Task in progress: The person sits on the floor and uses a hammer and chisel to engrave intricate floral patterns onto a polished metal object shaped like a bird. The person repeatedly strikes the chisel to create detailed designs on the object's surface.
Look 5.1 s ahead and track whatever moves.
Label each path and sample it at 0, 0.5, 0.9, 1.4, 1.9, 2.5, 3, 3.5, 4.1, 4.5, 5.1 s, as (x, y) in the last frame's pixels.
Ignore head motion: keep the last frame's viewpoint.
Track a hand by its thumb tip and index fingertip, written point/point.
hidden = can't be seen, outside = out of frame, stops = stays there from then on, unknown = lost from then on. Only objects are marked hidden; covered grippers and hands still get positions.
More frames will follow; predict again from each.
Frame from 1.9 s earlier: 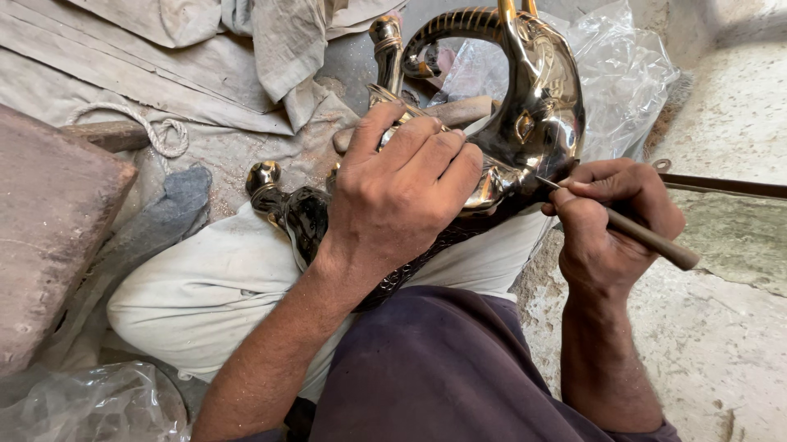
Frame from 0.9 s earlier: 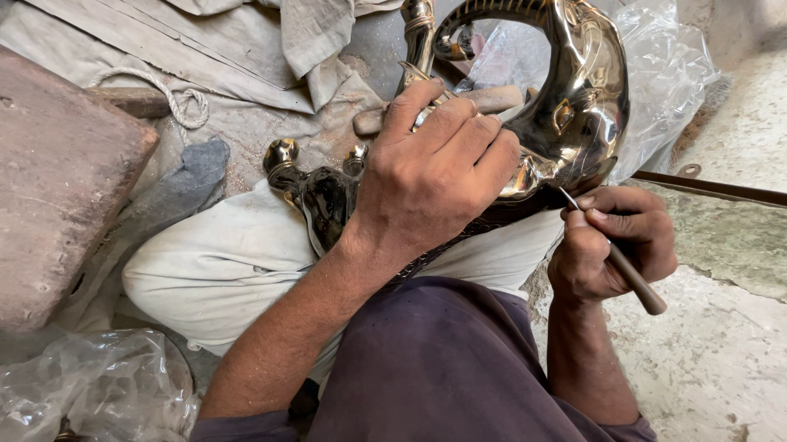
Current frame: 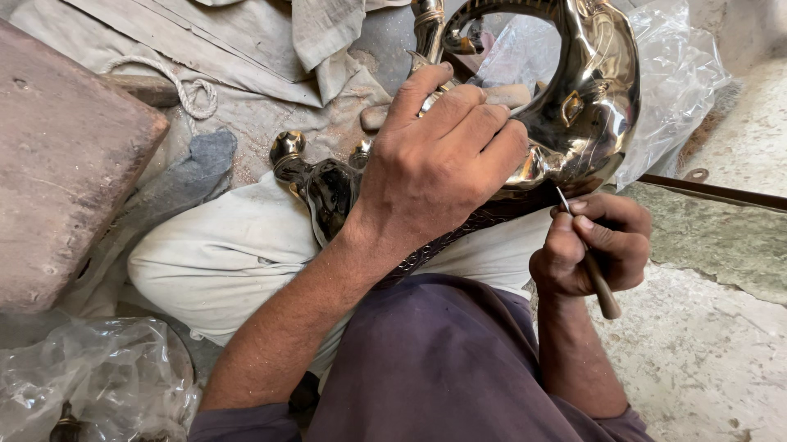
polished brass elephant figurine: (516, 187) (518, 187) (519, 189) (514, 188) (497, 195) (506, 180) (509, 178) (506, 179) (510, 173) stops
thin engraving chisel: (592, 264) (578, 263) (562, 265) (547, 267) (536, 262) (676, 203) (672, 186) (666, 196) (646, 220) (636, 237) (609, 247)
left hand: (506, 126)/(504, 128) (509, 126)/(503, 131) (509, 126)/(503, 131) (510, 126)/(505, 127) (509, 133)/(500, 136) (515, 126)/(516, 122) (515, 130)/(515, 123) (511, 119)/(511, 119) (516, 114)/(511, 113) (521, 112)/(513, 115) (512, 108)/(505, 116)
right hand: (577, 214)/(588, 224) (570, 216)/(574, 227) (557, 217)/(559, 231) (540, 217)/(544, 233) (524, 214)/(531, 229) (626, 168)/(645, 169) (619, 154)/(626, 155) (612, 162)/(620, 169) (603, 182)/(610, 192) (602, 188)/(612, 202) (577, 219)/(596, 211)

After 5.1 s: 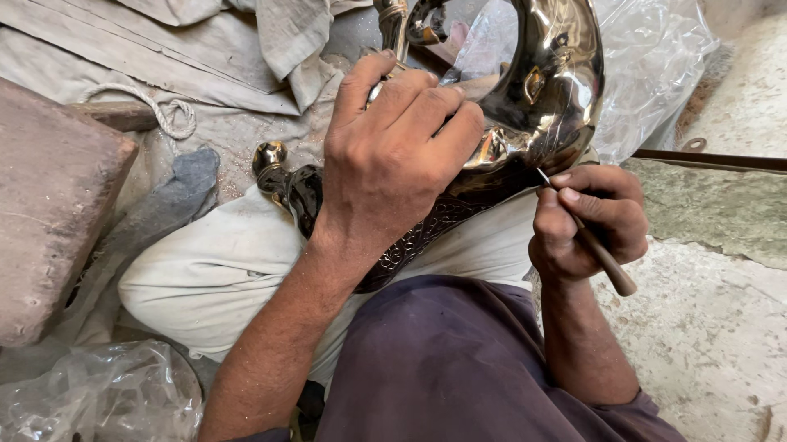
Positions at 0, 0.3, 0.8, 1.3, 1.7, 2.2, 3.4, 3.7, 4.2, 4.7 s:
polished brass elephant figurine: (473, 174) (478, 158) (463, 160) (468, 162) (498, 182) (486, 194) (403, 92) (399, 110) (465, 156) (531, 194)
thin engraving chisel: (589, 238) (582, 243) (566, 249) (559, 248) (589, 237) (592, 141) (549, 83) (512, 67) (533, 192) (587, 202)
left hand: (465, 108)/(460, 117) (462, 118)/(463, 125) (468, 116)/(466, 121) (470, 106)/(465, 119) (466, 99)/(464, 106) (378, 61)/(418, 51) outside outside outside (531, 211)/(528, 168)
right hand: (552, 213)/(573, 202) (557, 194)/(569, 208) (546, 197)/(552, 212) (536, 195)/(544, 213) (562, 192)/(564, 202) (579, 111)/(580, 109) (497, 74)/(519, 25) (470, 75)/(476, 32) (497, 177)/(513, 136) (550, 199)/(533, 189)

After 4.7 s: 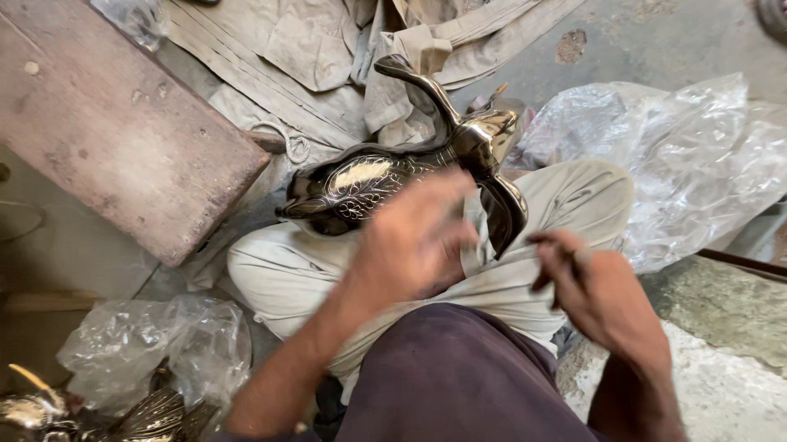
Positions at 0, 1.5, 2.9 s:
thin engraving chisel: (575, 264) (388, 266) hidden
left hand: (476, 238)/(471, 202) (412, 274)/(391, 254) (441, 203)/(432, 179)
right hand: (537, 253)/(531, 244) (569, 197)/(572, 178) (607, 200)/(599, 181)

